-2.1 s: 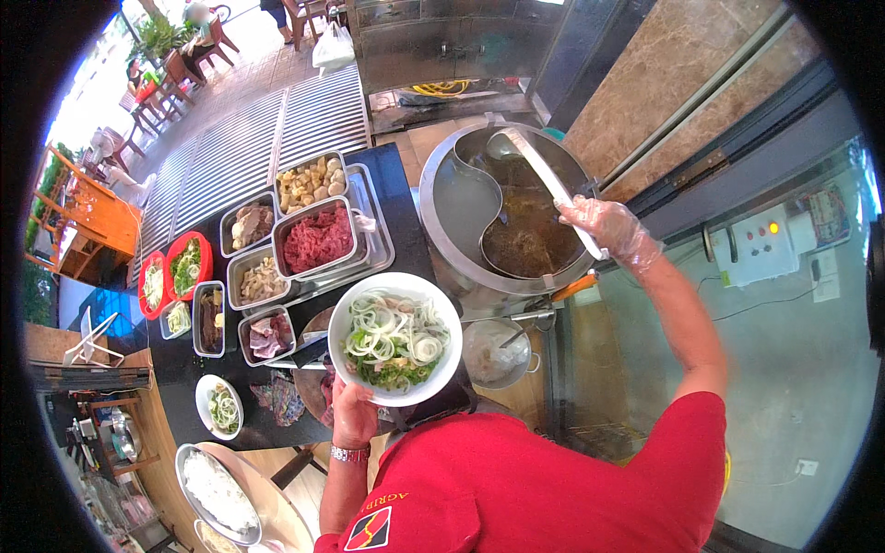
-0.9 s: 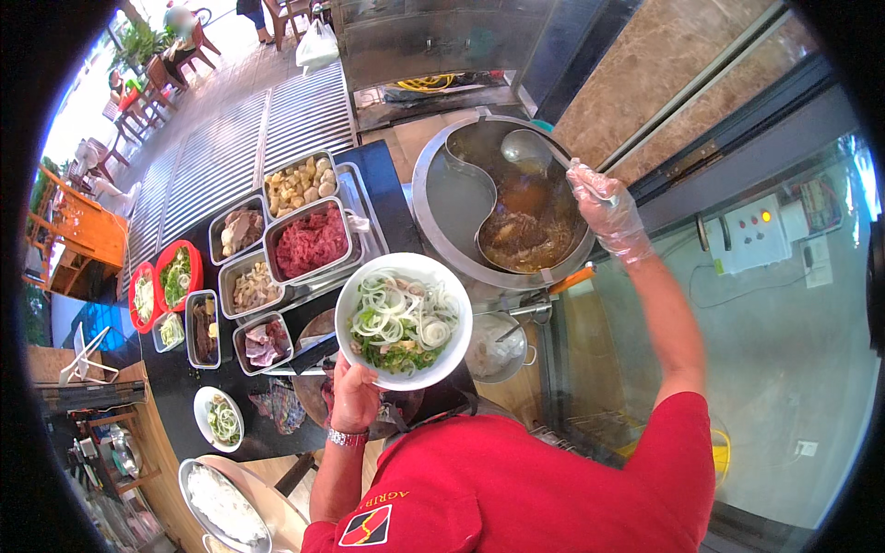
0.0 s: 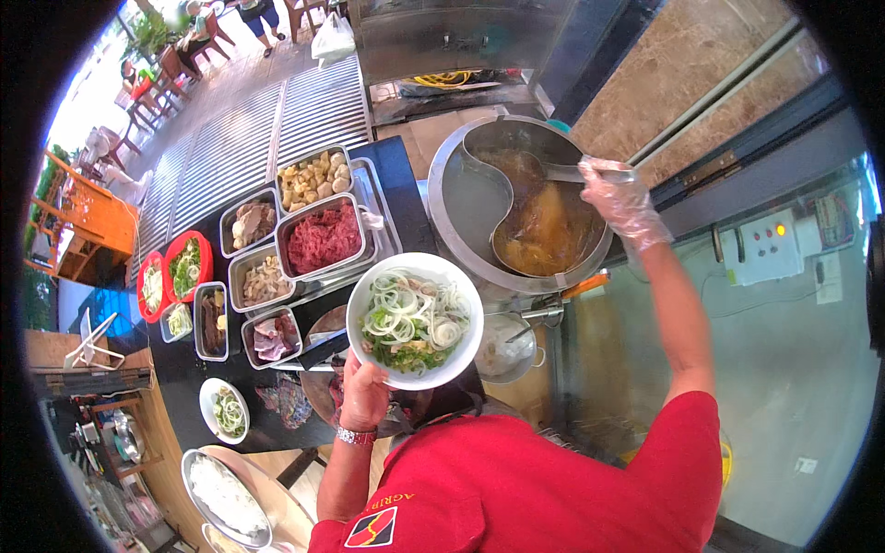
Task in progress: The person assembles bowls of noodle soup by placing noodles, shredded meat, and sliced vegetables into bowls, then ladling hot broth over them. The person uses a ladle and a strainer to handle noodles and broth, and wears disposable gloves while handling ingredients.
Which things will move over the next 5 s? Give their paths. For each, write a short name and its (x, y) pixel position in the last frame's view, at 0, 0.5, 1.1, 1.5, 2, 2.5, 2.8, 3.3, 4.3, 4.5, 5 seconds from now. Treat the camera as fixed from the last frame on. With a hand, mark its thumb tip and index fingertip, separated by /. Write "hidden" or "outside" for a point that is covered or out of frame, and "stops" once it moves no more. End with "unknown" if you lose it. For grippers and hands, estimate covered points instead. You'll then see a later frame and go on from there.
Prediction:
white bowl of noodle soup: (415, 321) (421, 314) (438, 287) (458, 248) (500, 226) (529, 221) (530, 212) (514, 194) (272, 274) (191, 326) (172, 361)
long metal ladle: (561, 173) (574, 172) (583, 170) (626, 184) (667, 175) (678, 181) (688, 177) (682, 165) (635, 81) (661, 101) (698, 181)
left hand: (379, 367)/(374, 326) (383, 361)/(384, 321) (400, 329)/(399, 292) (424, 286)/(428, 250) (470, 250)/(476, 230) (496, 235)/(499, 225) (494, 230)/(500, 215) (479, 218)/(486, 195) (266, 329)/(265, 283) (196, 368)/(198, 341) (186, 386)/(184, 370)
right hand: (587, 189)/(584, 166) (591, 178)/(592, 165) (600, 147)/(598, 163) (686, 152)/(679, 161) (754, 149)/(747, 157) (780, 157)/(770, 166) (803, 185)/(790, 188) (840, 265)/(826, 251) (774, 162)/(787, 161) (760, 174)/(775, 176) (723, 181)/(736, 177)

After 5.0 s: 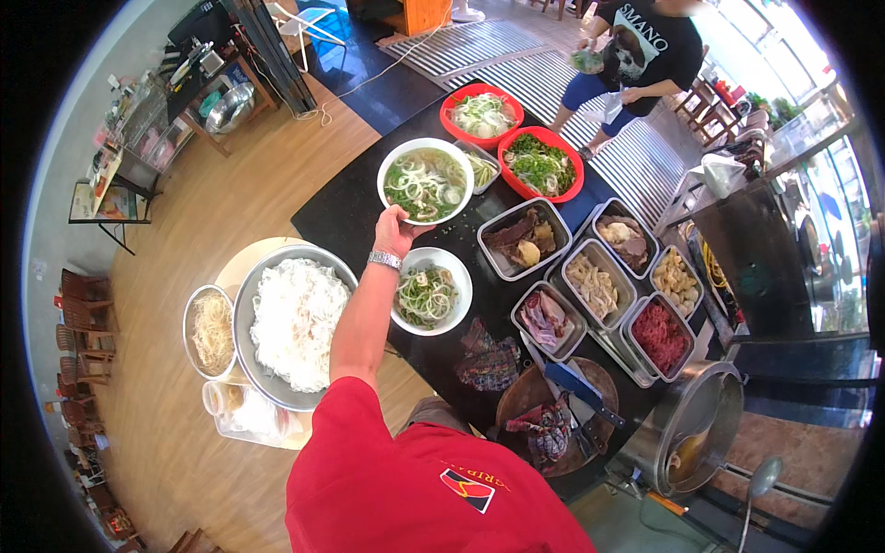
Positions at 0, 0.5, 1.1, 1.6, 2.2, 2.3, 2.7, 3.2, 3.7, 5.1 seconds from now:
white bowl of noodle soup: (426, 181) (403, 182) (403, 182) (458, 206) stops
white bowl of noodle soup: (429, 292) (429, 292) (429, 292) (420, 284) (396, 285) (396, 295) (499, 344) (641, 400) (690, 441) (709, 465)
long metal ladle: (748, 518) (735, 530) (739, 534) (736, 508) (736, 442) (730, 444) (741, 464) (745, 467) (744, 452) (740, 534)
left hand: (406, 212)/(414, 196) (396, 212)/(399, 199) (400, 207)/(396, 206) (400, 316)/(408, 319) (380, 314)/(386, 300) (380, 326)/(384, 306) (454, 377)/(461, 339) (589, 410)/(600, 380) (657, 436)/(668, 418) (694, 448)/(696, 448)
right hand: (753, 529)/(757, 532) (750, 528)/(757, 529) (742, 550)/(751, 547) (742, 544)/(736, 550) (718, 468)/(723, 457) (711, 472)/(715, 460) (721, 492)/(726, 484) (732, 488)/(736, 482) (754, 452)/(751, 454) unknown

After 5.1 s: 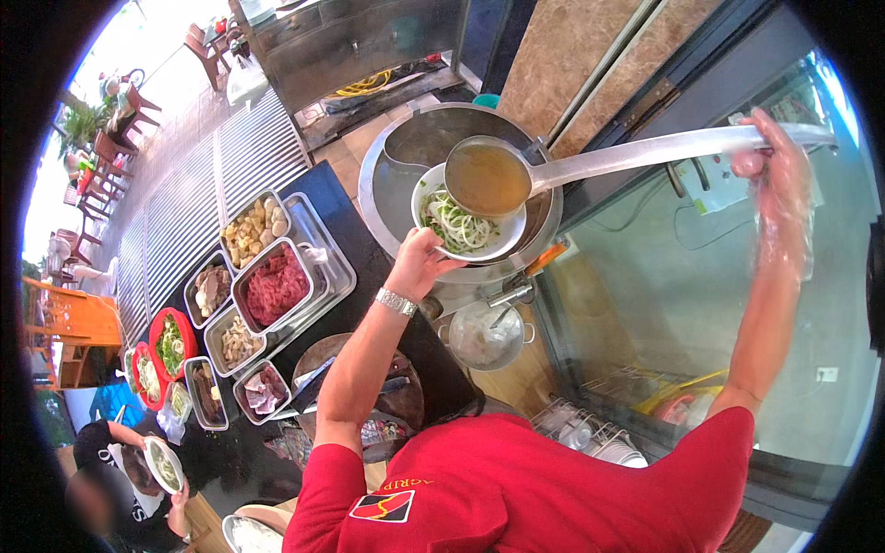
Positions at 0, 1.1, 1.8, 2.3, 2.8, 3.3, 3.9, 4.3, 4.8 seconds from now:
white bowl of noodle soup: (467, 216) (437, 218) (324, 299) (208, 420) (184, 454) (157, 446) (112, 426) stops
long metal ladle: (625, 156) (622, 183) (596, 94) (615, 132) (619, 151) (610, 142) (538, 144) (700, 231) (585, 367)
left hand: (437, 238)/(446, 228) (400, 256)/(409, 228) (318, 346)/(311, 306) (226, 453)/(221, 434) (205, 478)/(198, 457) (177, 466)/(171, 448) (165, 434)/(173, 419) (181, 432)/(186, 425) (240, 432)/(221, 418)
right hand: (754, 109)/(740, 119) (816, 328)/(830, 302) (801, 168)/(784, 148) (723, 146)/(696, 140) (699, 146)/(686, 149) (668, 122)/(665, 128) (589, 160)/(585, 133) (816, 331)/(809, 308) (611, 361)/(624, 348)

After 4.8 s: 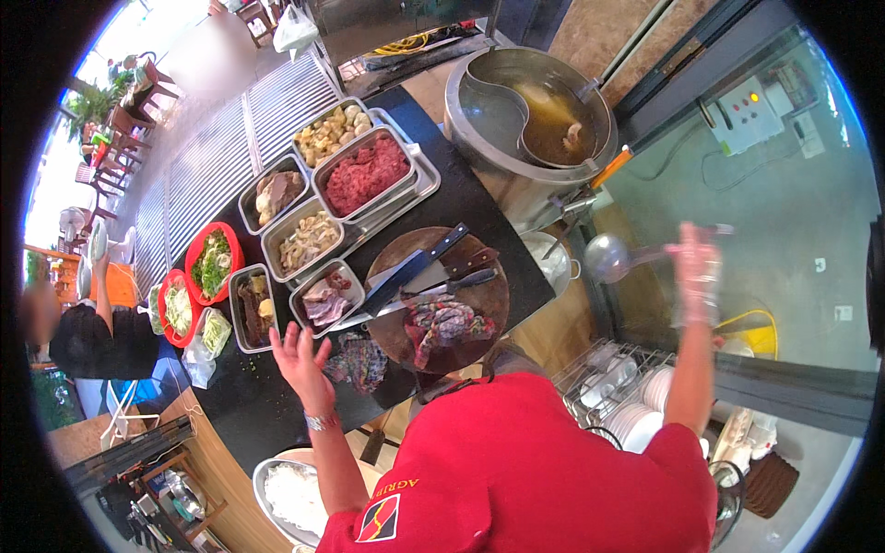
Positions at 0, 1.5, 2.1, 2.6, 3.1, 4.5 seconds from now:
noodle strainer with wooden handle: (596, 184) (596, 184) (624, 182) (412, 496) (503, 547) outside
handful of white rice noodles: hidden hidden hidden hidden (308, 497) outside
left hand: (304, 336)/(275, 328) (442, 358)/(411, 330) (467, 406)/(431, 390) (438, 498)/(422, 489) outside outside
right hand: (674, 242)/(681, 234) (592, 210)/(596, 213) (599, 154)/(602, 148) outside/(383, 550) (325, 513)/(286, 493) outside

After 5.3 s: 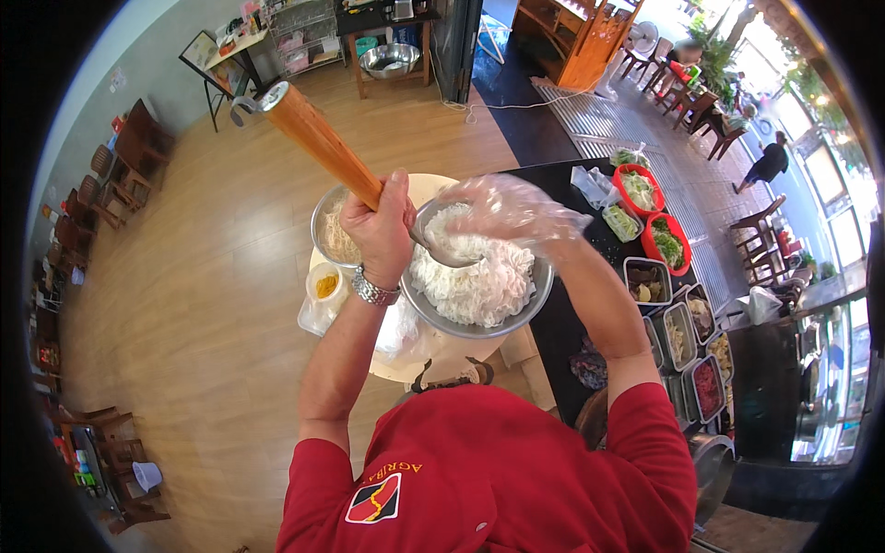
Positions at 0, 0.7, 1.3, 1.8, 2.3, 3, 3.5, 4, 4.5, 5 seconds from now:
noodle strainer with wooden handle: (380, 205) (385, 225) (439, 233) (428, 246) (404, 242) (473, 192) (567, 183) (590, 198) (560, 204) (558, 216)
handful of white rice noodles: (456, 232) (443, 243) (455, 269) (454, 264) (443, 265) (461, 270) (507, 247) (529, 253) (522, 270) (508, 259)
left hand: (395, 173)/(398, 186) (394, 204)/(394, 210) (463, 257)/(452, 232) (452, 247)/(447, 253) (430, 241)/(435, 238) (467, 226)/(467, 209) (450, 300)/(436, 261) (453, 268)/(450, 265) (503, 269)/(523, 254) (412, 326)/(398, 307)
right hand: (458, 232)/(453, 196) (482, 251)/(492, 244) (443, 224)/(458, 238) (476, 198)/(491, 209) (449, 266)/(453, 261) (440, 139)/(435, 145) (593, 108)/(586, 128) (606, 137)/(596, 153) (568, 150)/(560, 159) (580, 152)/(571, 165)

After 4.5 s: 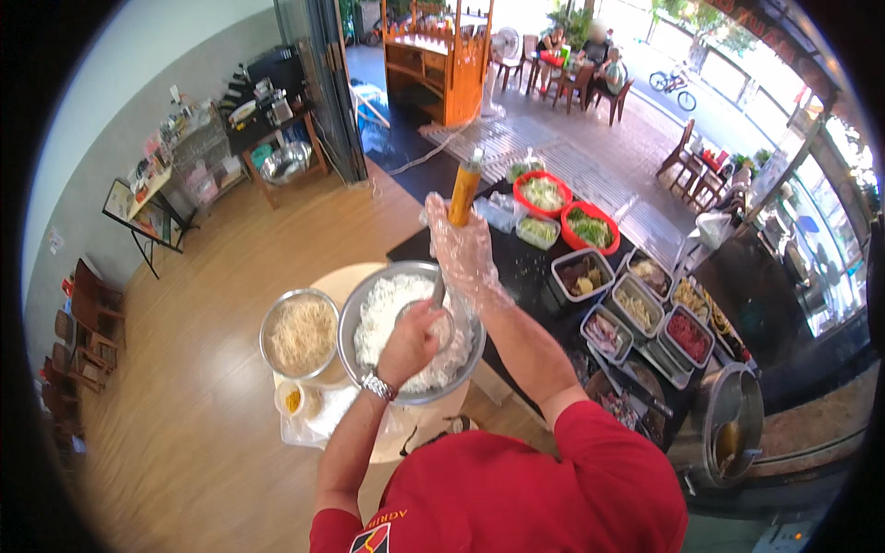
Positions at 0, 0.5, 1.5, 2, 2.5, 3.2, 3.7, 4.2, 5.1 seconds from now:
noodle strainer with wooden handle: (448, 256) (451, 266) (442, 269) (445, 265) (444, 264) (428, 267) (386, 281) (382, 263) (398, 255)
handful of white rice noodles: (437, 329) (423, 323) (416, 329) (416, 329) (417, 329) (410, 332) (397, 341) (399, 337) (401, 334)
clear plastic bag: hidden hidden (348, 414) (351, 415) (358, 413) (331, 414) (341, 310) (347, 292) (326, 280)
left hand: (428, 332)/(440, 311) (377, 410)/(358, 398) (361, 416)/(351, 404) (353, 423)/(358, 427) (367, 417)/(359, 413) (313, 409)/(315, 406) (313, 293)/(321, 284) (323, 311)/(340, 289) (301, 327)/(304, 333)
right hand: (432, 205)/(429, 216) (445, 201)/(444, 215) (432, 199)/(442, 213) (437, 196)/(443, 218) (434, 200)/(442, 212) (408, 213)/(413, 221) (350, 290)/(347, 272) (350, 257)/(356, 262) (360, 231)/(367, 227)

